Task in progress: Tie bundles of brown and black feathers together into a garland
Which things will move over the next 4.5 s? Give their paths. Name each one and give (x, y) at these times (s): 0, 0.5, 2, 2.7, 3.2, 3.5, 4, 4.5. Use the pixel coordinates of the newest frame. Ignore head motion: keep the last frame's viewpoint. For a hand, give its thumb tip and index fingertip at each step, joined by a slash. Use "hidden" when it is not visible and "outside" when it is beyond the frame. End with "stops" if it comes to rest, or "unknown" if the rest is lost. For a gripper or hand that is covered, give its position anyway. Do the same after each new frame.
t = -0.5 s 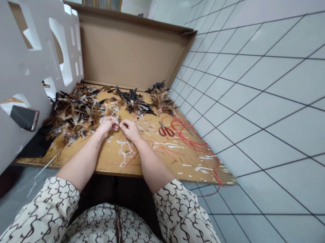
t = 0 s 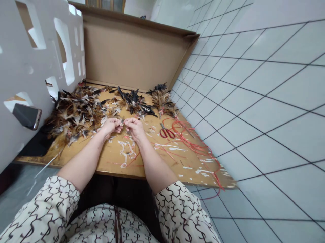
small brown and black feather bundle: (123, 123) (123, 122) (125, 121) (131, 124) (124, 115) (125, 116) (137, 115) (141, 114)
left hand: (123, 122)/(121, 123) (124, 122)/(121, 124) (127, 126)/(124, 127) (128, 127)/(124, 127) (125, 122)/(120, 120) (126, 123)/(121, 121) (118, 120)/(117, 118) (105, 114)/(103, 112)
right hand: (125, 122)/(128, 125) (121, 122)/(126, 125) (122, 121)/(126, 125) (131, 115)/(135, 119) (121, 121)/(125, 122) (120, 123)/(125, 124) (129, 117)/(133, 120) (139, 109)/(143, 112)

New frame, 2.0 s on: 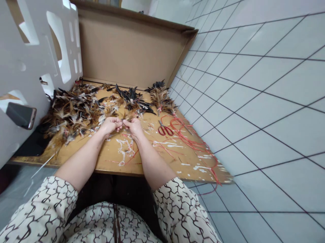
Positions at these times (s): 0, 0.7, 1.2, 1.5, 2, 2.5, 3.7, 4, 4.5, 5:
small brown and black feather bundle: (123, 119) (129, 122) (122, 113) (123, 114) (135, 113) (139, 112) hidden hidden hidden hidden
brown and grey feather bundle: hidden hidden hidden hidden hidden hidden (110, 117) (115, 119) (116, 119) (119, 120)
left hand: (125, 124)/(122, 125) (126, 125)/(122, 125) (123, 120)/(118, 118) (124, 121)/(119, 119) (116, 118)/(115, 116) (102, 113)/(101, 110) (111, 116)/(107, 118) (118, 118)/(112, 119) (120, 120)/(113, 120) (121, 123)/(116, 120)
right hand: (120, 119)/(124, 123) (129, 112)/(133, 117) (119, 119)/(123, 120) (118, 120)/(123, 121) (127, 115)/(131, 117) (137, 107)/(141, 109) (119, 121)/(119, 121) (116, 123)/(117, 123) (116, 122)/(118, 123) (116, 123)/(119, 126)

